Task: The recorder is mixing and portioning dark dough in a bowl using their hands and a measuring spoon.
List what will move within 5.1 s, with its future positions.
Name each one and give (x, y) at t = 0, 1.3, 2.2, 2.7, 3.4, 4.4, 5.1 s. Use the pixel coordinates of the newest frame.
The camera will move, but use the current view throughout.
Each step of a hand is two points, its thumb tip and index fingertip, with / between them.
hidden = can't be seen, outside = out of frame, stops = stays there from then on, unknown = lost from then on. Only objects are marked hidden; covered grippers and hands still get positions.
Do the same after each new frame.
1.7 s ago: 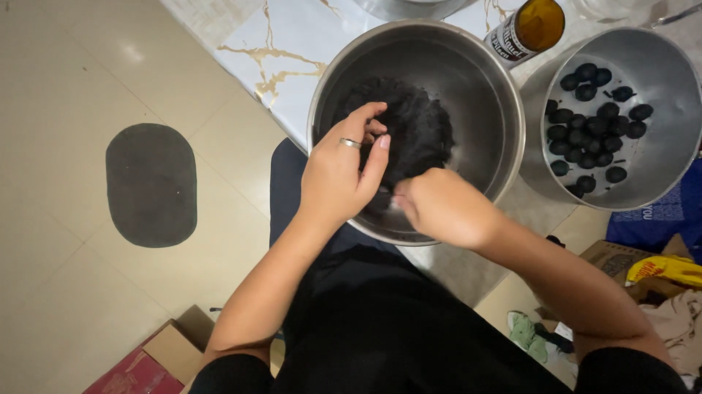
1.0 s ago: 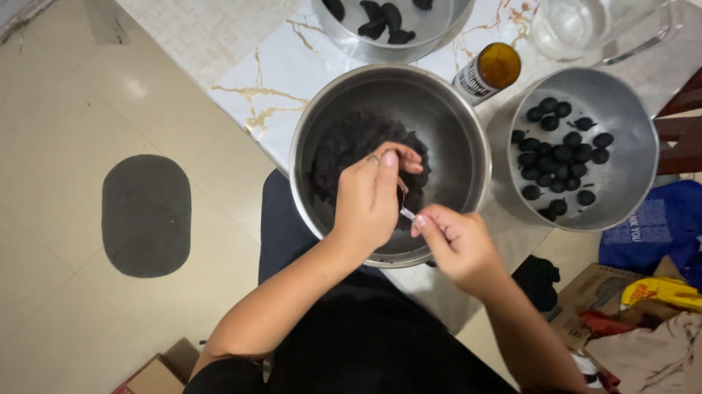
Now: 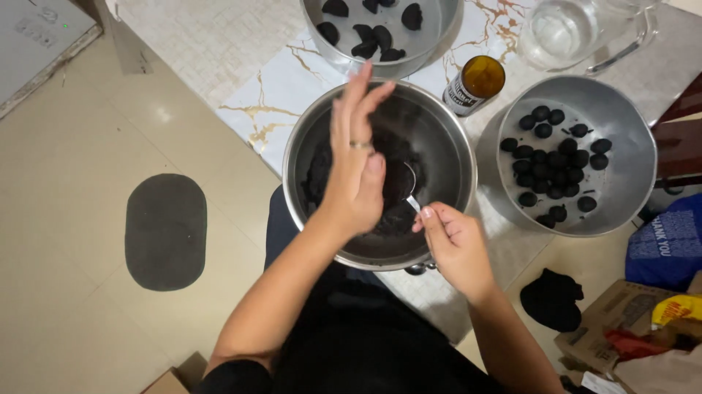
metal measuring spoon set: (412, 202) (422, 191) (405, 200) (404, 203) (415, 193) (398, 205) (405, 200)
molded piece of dark dough: (399, 181) (401, 173) (385, 174) (381, 177) (395, 170) (375, 186) (384, 181)
left hand: (382, 154)/(381, 84) (395, 191)/(417, 159) (396, 198)/(395, 115) (397, 192)/(421, 165) (393, 188)/(408, 129) (365, 108)/(423, 139) (340, 100)/(384, 114)
right hand: (424, 213)/(416, 229) (442, 198)/(445, 219) (419, 208)/(416, 228) (421, 210)/(416, 229) (430, 200)/(428, 221) (412, 209)/(412, 228) (418, 208)/(415, 227)

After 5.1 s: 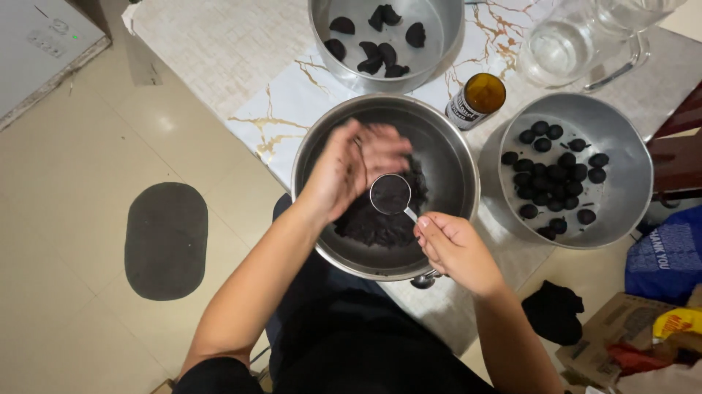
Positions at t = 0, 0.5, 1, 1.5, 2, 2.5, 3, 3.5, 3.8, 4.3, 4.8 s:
metal measuring spoon set: (410, 213) (422, 208) (407, 212) (404, 217) (407, 236) (400, 225) (446, 218) (455, 214) (427, 209) (426, 207) (424, 204)
molded piece of dark dough: (389, 194) (393, 194) (397, 194) hidden hidden hidden (434, 192) (443, 188) (418, 182) stops
left hand: (350, 116)/(392, 130) (427, 214)/(417, 155) (409, 152)/(390, 86) (415, 142)/(418, 176) (441, 175)/(420, 196) (415, 154)/(402, 180) (422, 126)/(397, 138) (386, 216)/(394, 168) (418, 135)/(426, 108) (451, 155)/(464, 153) (385, 129)/(418, 117)
right hand: (423, 221)/(420, 240) (436, 214)/(435, 234) (418, 220)/(417, 240) (415, 229)/(413, 242) (406, 242)/(405, 245) (403, 243)/(415, 253) (455, 234)/(447, 254) (465, 230)/(456, 248) (432, 226)/(427, 244) (407, 242)/(412, 246) (432, 221)/(428, 239)

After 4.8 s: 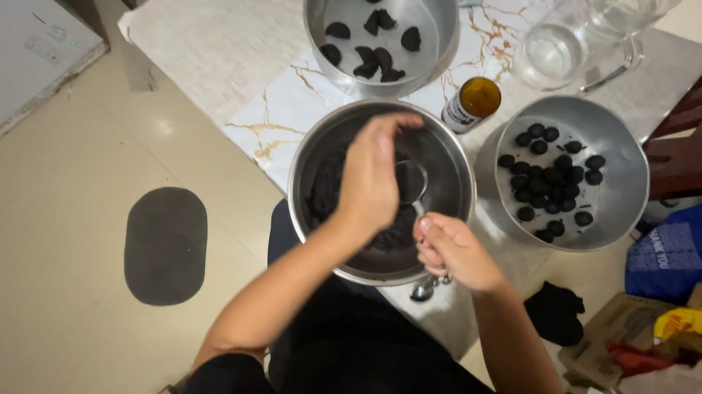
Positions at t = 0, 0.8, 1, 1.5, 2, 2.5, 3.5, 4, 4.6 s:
metal measuring spoon set: (418, 207) (415, 232) (427, 233) (444, 224) (473, 225) (444, 199) (404, 231) (454, 208) (493, 201)
molded piece of dark dough: (409, 182) (403, 210) (416, 208) (435, 197) (461, 198) (432, 204) (384, 213) (439, 181) (483, 173)
left hand: (376, 133)/(408, 121) (402, 91)/(396, 103) (386, 104)/(375, 127) (376, 219)/(388, 172) (395, 190)/(412, 165) (407, 207)/(445, 144) (335, 155)/(377, 156) (400, 225)/(416, 175) (393, 230)/(423, 195)
right hand: (426, 223)/(422, 241) (416, 251)/(418, 270) (432, 252)/(431, 271) (450, 241)/(452, 263) (488, 239)/(499, 265) (456, 210)/(469, 235) (418, 243)/(423, 264) (464, 222)/(472, 246) (506, 214)/(509, 240)

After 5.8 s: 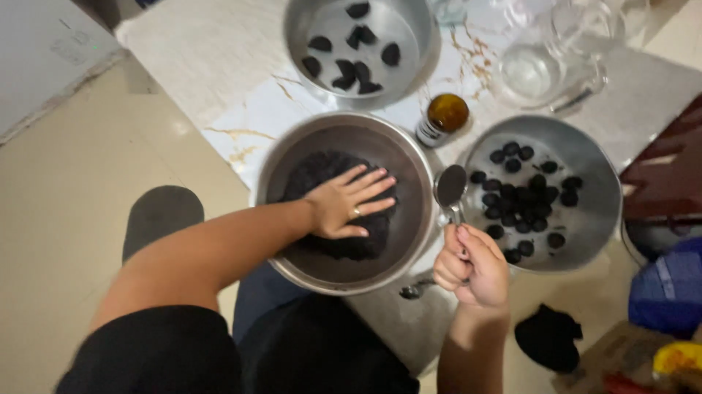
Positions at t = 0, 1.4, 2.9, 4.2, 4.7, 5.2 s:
metal measuring spoon set: (455, 214) (415, 229) (380, 245) (441, 242) (434, 241) (433, 234)
molded piece of dark dough: (451, 185) (403, 201) hidden (350, 157) (341, 158) (343, 128)
left hand: (364, 236)/(391, 200) (359, 239)/(357, 195) (338, 168)/(345, 174) (333, 178)/(339, 171) (348, 184)/(346, 181) (342, 135)/(353, 118)
right hand: (466, 228)/(468, 256) (424, 243)/(430, 267) (383, 267)/(378, 287) (442, 260)/(435, 279) (434, 260)/(428, 277) (436, 251)/(430, 269)

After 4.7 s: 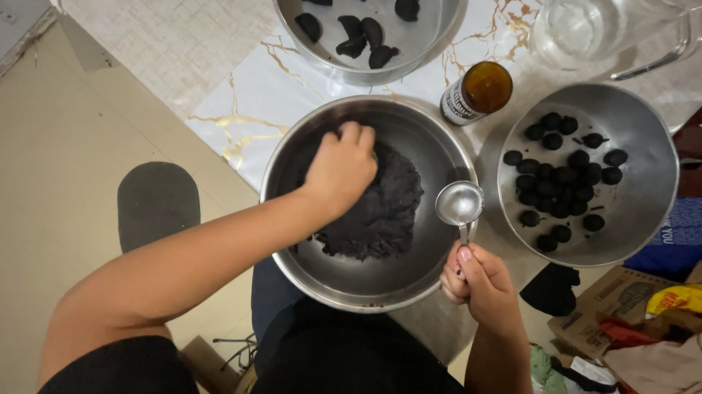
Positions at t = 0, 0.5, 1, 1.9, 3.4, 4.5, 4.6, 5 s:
metal measuring spoon set: (464, 232) (463, 223) (466, 209) (401, 208) (332, 245) (390, 310) (397, 317) (377, 260)
molded piece of dark dough: (349, 130) (358, 107) outside hidden hidden hidden hidden hidden
left hand: (358, 163)/(355, 158) (358, 119)/(370, 91) outside (280, 160)/(259, 129) (239, 169)/(224, 143) (401, 237)/(390, 202) (407, 228)/(396, 177) (310, 113)/(405, 152)
right hand: (464, 253)/(458, 273) (466, 243)/(460, 263) (470, 229)/(466, 250) (407, 223)/(412, 222) (338, 252)/(346, 252) (388, 273)/(384, 278) (385, 273)/(388, 282) (393, 276)/(400, 288)

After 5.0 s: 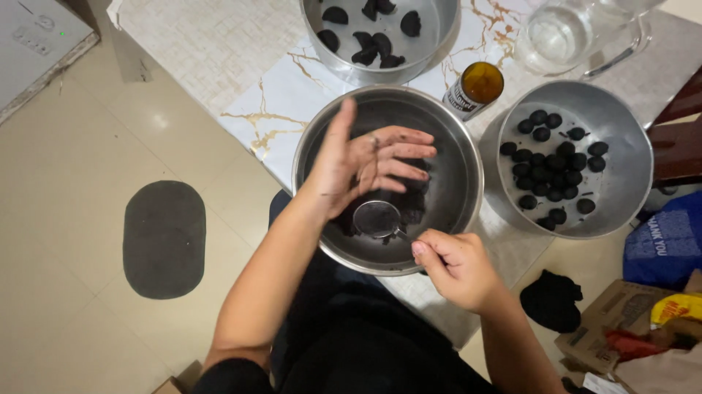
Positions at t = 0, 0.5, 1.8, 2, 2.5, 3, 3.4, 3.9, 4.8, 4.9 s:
metal measuring spoon set: (401, 234) (420, 215) (459, 219) (470, 217) (444, 251) (459, 237) (452, 238) (444, 240) stops
scoop of dark dough: (376, 219) (400, 196) (439, 195) (453, 191) (416, 237) (436, 217) (427, 219) (419, 221) stops
left hand: (354, 102)/(423, 138) (363, 164)/(423, 165) (421, 231)/(433, 157) (411, 241)/(430, 164) (418, 265)/(419, 148) (387, 244)/(418, 196) (387, 253)/(388, 249) (382, 247)/(386, 250) (384, 232)/(424, 186) (385, 215)/(425, 186)
right hand: (416, 246)/(423, 258) (430, 224)/(431, 237) (479, 231)/(475, 245) (489, 227)/(490, 249) (457, 261)/(459, 273) (474, 250)/(471, 266) (464, 249)/(465, 265) (455, 251)/(455, 266) stops

